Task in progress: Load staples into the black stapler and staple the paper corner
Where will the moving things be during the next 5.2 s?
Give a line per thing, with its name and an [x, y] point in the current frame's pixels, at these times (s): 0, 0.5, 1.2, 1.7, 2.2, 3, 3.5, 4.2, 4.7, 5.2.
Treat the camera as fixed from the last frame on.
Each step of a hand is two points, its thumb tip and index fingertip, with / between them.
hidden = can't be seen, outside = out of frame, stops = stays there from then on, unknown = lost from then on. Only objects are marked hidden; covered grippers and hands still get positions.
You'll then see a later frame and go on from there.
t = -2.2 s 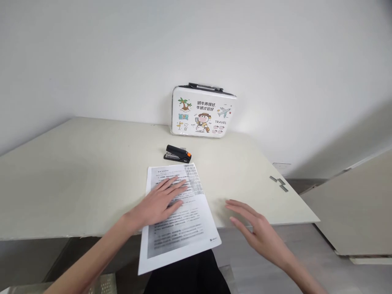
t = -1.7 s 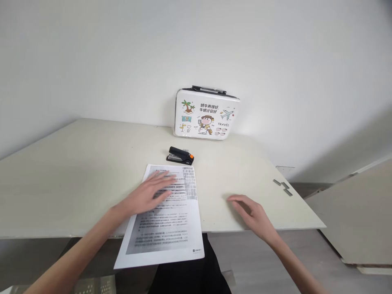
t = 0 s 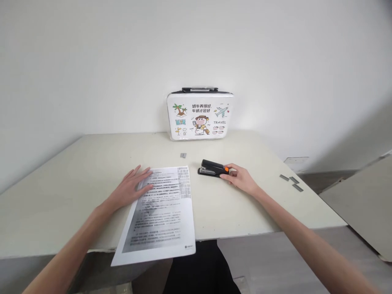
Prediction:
printed paper sheets: [160, 211] [154, 199] stops
black stapler with orange button: [214, 169] [230, 187] [231, 188] [230, 186] [232, 183] [232, 185] stops
silver staple strip: [183, 154] [183, 154] [183, 154] [183, 154] [183, 154] hidden hidden [184, 146] [196, 171] [204, 186]
left hand: [153, 187]/[154, 172] [166, 178]/[168, 170] [216, 189]/[211, 187] [198, 180]/[193, 178] [185, 153]/[184, 151] [188, 157]/[186, 153] [189, 157]/[189, 157] [190, 148]/[187, 144] [198, 168]/[196, 169] [204, 183]/[205, 182]
right hand: [220, 175]/[222, 170] [240, 188]/[236, 185] [243, 183]/[237, 186] [238, 191]/[235, 184] stops

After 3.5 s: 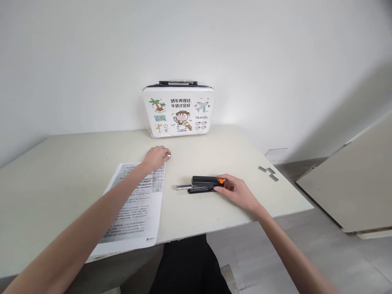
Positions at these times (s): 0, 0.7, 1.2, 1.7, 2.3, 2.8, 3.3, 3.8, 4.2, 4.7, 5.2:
printed paper sheets: [132, 206] [132, 206] [132, 206] [132, 206] [132, 206] [132, 206] [132, 206] [132, 206] [132, 206] [132, 206] [140, 209]
black stapler with orange button: [206, 184] [206, 185] [207, 184] [207, 185] [207, 184] [207, 184] [207, 185] [207, 188] [205, 194] stops
silver staple strip: hidden [163, 146] [173, 172] [183, 187] [182, 186] [181, 187] [182, 188] [183, 194] hidden hidden hidden
left hand: [170, 157]/[171, 157] [168, 148]/[167, 144] [174, 169]/[174, 169] [182, 183]/[184, 183] [180, 186]/[182, 185] [181, 188]/[181, 189] [181, 188]/[181, 187] [178, 199]/[179, 196] [197, 202]/[192, 199] [180, 204]/[182, 192] [142, 248]/[164, 228]
right hand: [215, 187]/[214, 180] [215, 187]/[215, 181] [215, 188]/[215, 181] [216, 188]/[215, 181] [216, 188]/[215, 181] [216, 188]/[216, 181] [216, 188]/[215, 181] [216, 188]/[215, 182] [216, 192]/[214, 185] [216, 193]/[215, 186] [216, 196]/[216, 190]

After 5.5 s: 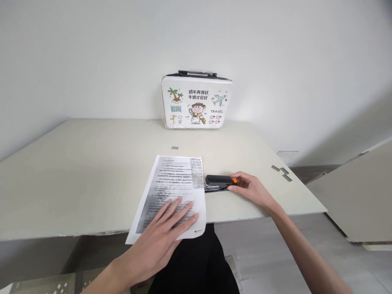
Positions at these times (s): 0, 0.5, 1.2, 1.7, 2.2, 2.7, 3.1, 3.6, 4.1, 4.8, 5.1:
printed paper sheets: [174, 195] [178, 199] [186, 199] [188, 199] [189, 201] [188, 201] [188, 201] [187, 201] [187, 198] [210, 182] [218, 171]
black stapler with orange button: [219, 183] [220, 183] [212, 184] [209, 186] [210, 185] [217, 184] [219, 184] [221, 183] [236, 177] [245, 174] [243, 175]
left hand: [175, 233]/[198, 216] [197, 215]/[197, 183] [214, 194]/[212, 170] [215, 196]/[212, 172] [216, 195]/[213, 171] [215, 195]/[211, 169] [211, 197]/[205, 170] [164, 206]/[167, 183] [164, 212]/[168, 188] [195, 194]/[193, 178] [207, 180]/[204, 168]
right hand: [228, 187]/[229, 182] [230, 168]/[226, 164] [200, 164]/[199, 167] [199, 166]/[199, 171] [199, 166]/[199, 172] [197, 171]/[197, 165] [197, 171]/[197, 163] [223, 189]/[222, 177] [237, 180]/[241, 175] [249, 179]/[250, 174] [249, 181]/[248, 177]

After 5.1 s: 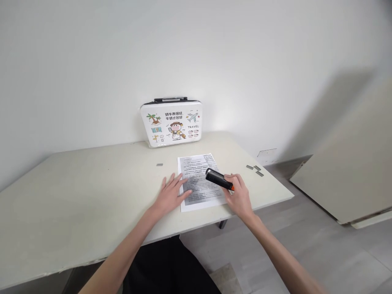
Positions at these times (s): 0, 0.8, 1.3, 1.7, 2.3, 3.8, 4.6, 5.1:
printed paper sheets: [201, 180] [221, 170] stops
black stapler with orange button: [220, 180] [222, 176] [217, 181] [184, 195] [179, 198] [182, 196] [173, 188] [184, 172]
silver staple strip: hidden hidden hidden hidden hidden hidden [159, 188] [156, 180]
left hand: [191, 191]/[189, 180] [196, 181]/[197, 173] [163, 213]/[166, 199] [160, 212]/[161, 196] [159, 212]/[161, 196] [149, 187]/[157, 186] [160, 183]/[163, 180] [165, 179]/[167, 167]
right hand: [225, 184]/[223, 181] [224, 181]/[229, 179] [218, 185]/[225, 183] [185, 198]/[192, 194] [181, 202]/[184, 194] [187, 199]/[186, 192] [190, 189]/[174, 193] [187, 175]/[188, 170]

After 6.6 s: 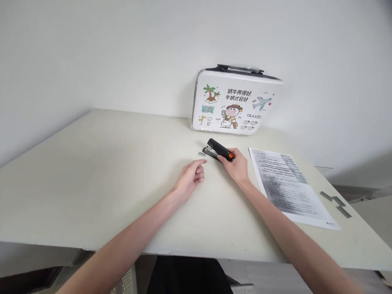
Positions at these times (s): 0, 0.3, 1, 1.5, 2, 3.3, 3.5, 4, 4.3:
printed paper sheets: [287, 185] [287, 185] [287, 185] [287, 185] [287, 185] [191, 215] [184, 212] [186, 210] [187, 210]
black stapler with orange button: [219, 151] [206, 147] stops
silver staple strip: [196, 169] [195, 170] [231, 192] [337, 201] [345, 202] [341, 198] stops
left hand: [207, 160]/[206, 163] [197, 155]/[202, 160] [231, 173]/[246, 182] [281, 216]/[282, 203] [276, 226]/[277, 209] [191, 216]/[197, 199] [185, 210]/[192, 196] [169, 188]/[171, 174] [168, 188]/[170, 175]
right hand: [219, 154]/[224, 152] [206, 151]/[211, 148] [230, 199]/[229, 189] [334, 206]/[332, 197] [338, 202]/[346, 191] [336, 216]/[339, 203] [310, 214]/[307, 200] [239, 176]/[239, 167] [212, 156]/[216, 151]

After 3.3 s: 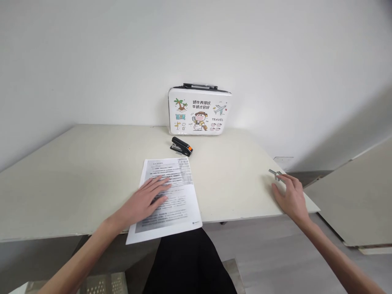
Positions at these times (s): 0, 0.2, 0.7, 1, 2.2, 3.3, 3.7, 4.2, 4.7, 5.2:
printed paper sheets: [167, 197] [161, 194] [162, 191] [162, 190] [178, 187] stops
black stapler with orange button: [181, 147] [181, 147] [181, 147] [182, 148] [234, 178] stops
silver staple strip: hidden hidden hidden hidden [180, 151] [204, 164] [209, 172] [210, 175] [202, 174] [193, 172]
left hand: [168, 198]/[173, 187] [163, 194]/[169, 185] [150, 181]/[152, 172] [150, 182]/[152, 173] [177, 154]/[181, 151] [212, 159]/[211, 163] [222, 181]/[217, 173] [221, 180]/[218, 178] [199, 172]/[195, 177] [198, 167]/[202, 174]
right hand: [273, 185]/[276, 176] [256, 186]/[255, 177] [206, 167]/[208, 161] [187, 155]/[191, 151] [246, 182]/[240, 178] [251, 174]/[242, 180] stops

